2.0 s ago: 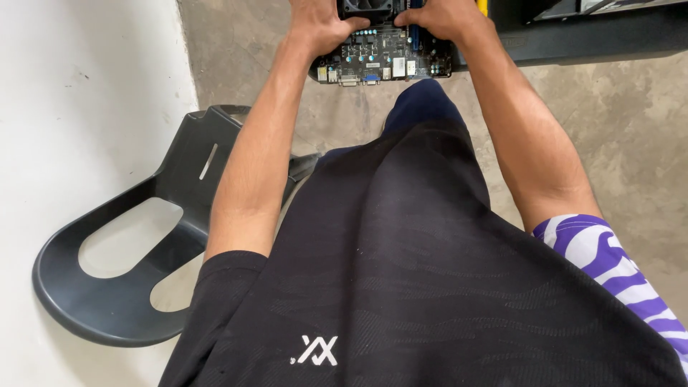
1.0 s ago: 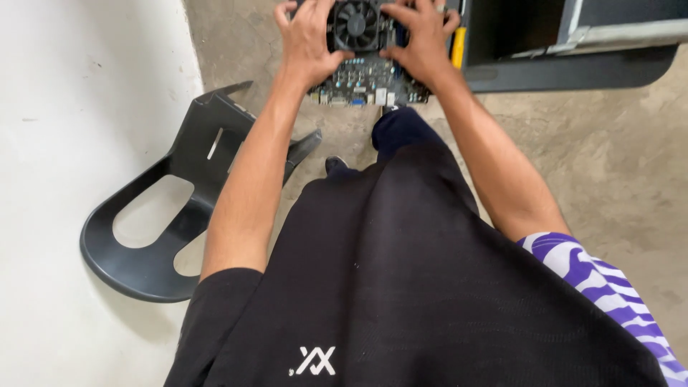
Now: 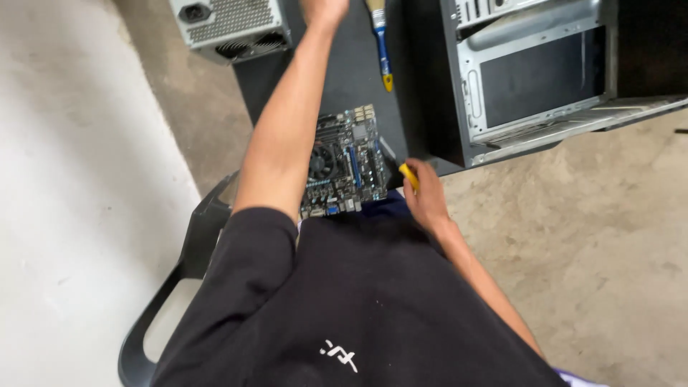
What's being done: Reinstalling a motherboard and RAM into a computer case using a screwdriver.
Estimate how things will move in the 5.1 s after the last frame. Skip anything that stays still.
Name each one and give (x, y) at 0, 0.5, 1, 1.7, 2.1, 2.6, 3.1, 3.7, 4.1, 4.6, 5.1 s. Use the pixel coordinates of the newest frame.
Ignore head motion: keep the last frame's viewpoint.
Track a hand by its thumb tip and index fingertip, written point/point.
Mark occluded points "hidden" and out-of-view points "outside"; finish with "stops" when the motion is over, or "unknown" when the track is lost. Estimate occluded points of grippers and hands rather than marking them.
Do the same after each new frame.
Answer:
yellow-handled screwdriver: (404, 170) (426, 195) (427, 183) (381, 159) (293, 167) (285, 161) (294, 160) (297, 159) (296, 167) (301, 160) (301, 168)
small screw: hidden hidden hidden (293, 211) (249, 208) hidden hidden hidden hidden hidden hidden
right hand: (407, 181)/(407, 163) (427, 203)/(430, 186) (428, 192)/(432, 181) (361, 189)/(369, 166) (266, 195)/(269, 181) (268, 182)/(269, 176) (277, 180)/(274, 172) (282, 179)/(282, 172) (280, 185)/(282, 181) (274, 178)/(287, 166) (297, 164)/(284, 170)

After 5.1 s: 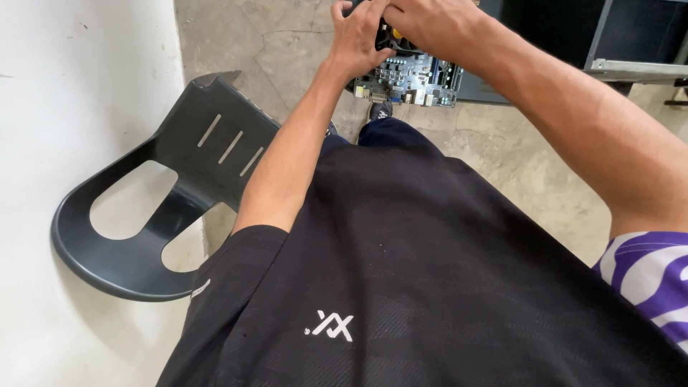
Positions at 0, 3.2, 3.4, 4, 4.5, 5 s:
left hand: (394, 51)/outside (396, 26)/(396, 16) (400, 29)/(392, 25) (394, 62)/outside (397, 49)/(397, 11) (395, 53)/(390, 18)
right hand: (416, 11)/(399, 11) (406, 13)/(402, 15) (379, 32)/(397, 19) (378, 26)/(412, 27) (396, 22)/(391, 16) (397, 34)/(372, 1)

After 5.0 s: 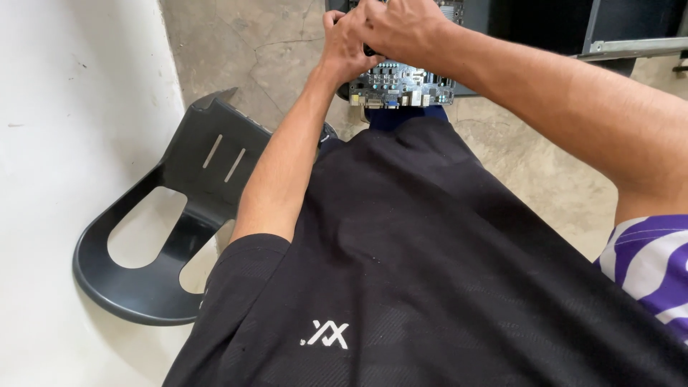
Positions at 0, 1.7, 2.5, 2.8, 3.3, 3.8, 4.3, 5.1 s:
yellow-handled screwdriver: hidden hidden (495, 71) (488, 69) (515, 89) outside outside outside
left hand: (389, 56)/(380, 23) (391, 57)/(382, 2) (399, 55)/outside (433, 32)/outside unknown
right hand: (388, 38)/(360, 9) (385, 29)/(397, 16) (476, 79)/(483, 80) (477, 77)/(479, 74) (503, 100)/(507, 88) outside outside outside

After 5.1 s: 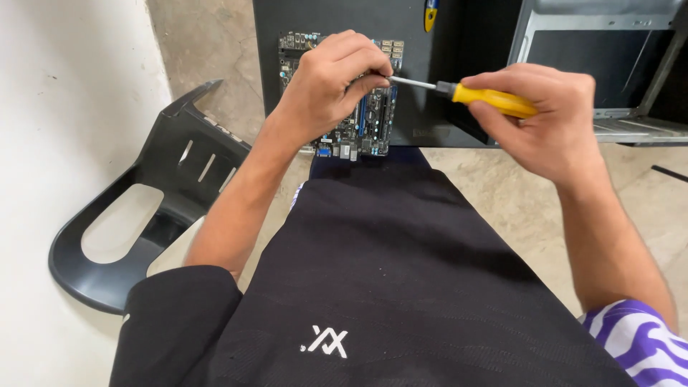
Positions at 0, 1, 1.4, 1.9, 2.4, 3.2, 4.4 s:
yellow-handled screwdriver: (466, 95) (407, 85) (409, 87) (419, 89) (374, 72) (366, 76) (359, 96)
left hand: (389, 74)/(383, 76) (373, 121)/(366, 55) (359, 123)/(355, 33) (345, 112)/(354, 33) (344, 106)/(352, 33) (343, 102)/(348, 32) (344, 105)/(342, 37)
right hand: (468, 96)/(465, 84) (412, 85)/(414, 78) (415, 88)/(418, 83) (427, 84)/(426, 82) (369, 77)/(376, 78) (363, 78)/(364, 69) (355, 78)/(351, 79)

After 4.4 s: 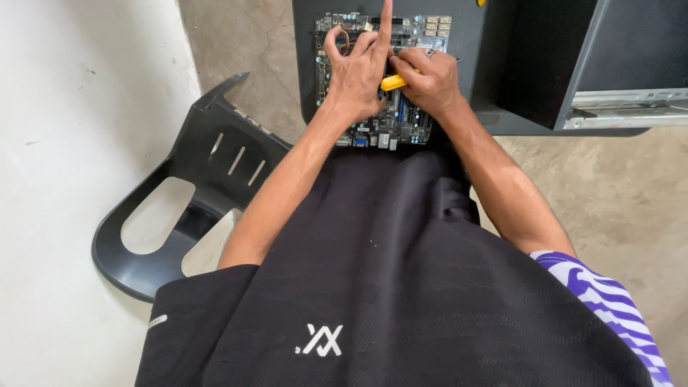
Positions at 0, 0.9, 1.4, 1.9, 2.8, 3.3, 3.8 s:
yellow-handled screwdriver: (402, 80) (402, 84) (405, 81) (417, 81) (411, 72) (403, 81) (433, 42)
right hand: (398, 59)/(394, 61) (399, 63)/(396, 68) (396, 67)/(398, 67) (404, 80)/(403, 64) (401, 58)/(400, 56) (392, 52)/(401, 60) (429, 50)/(424, 51)

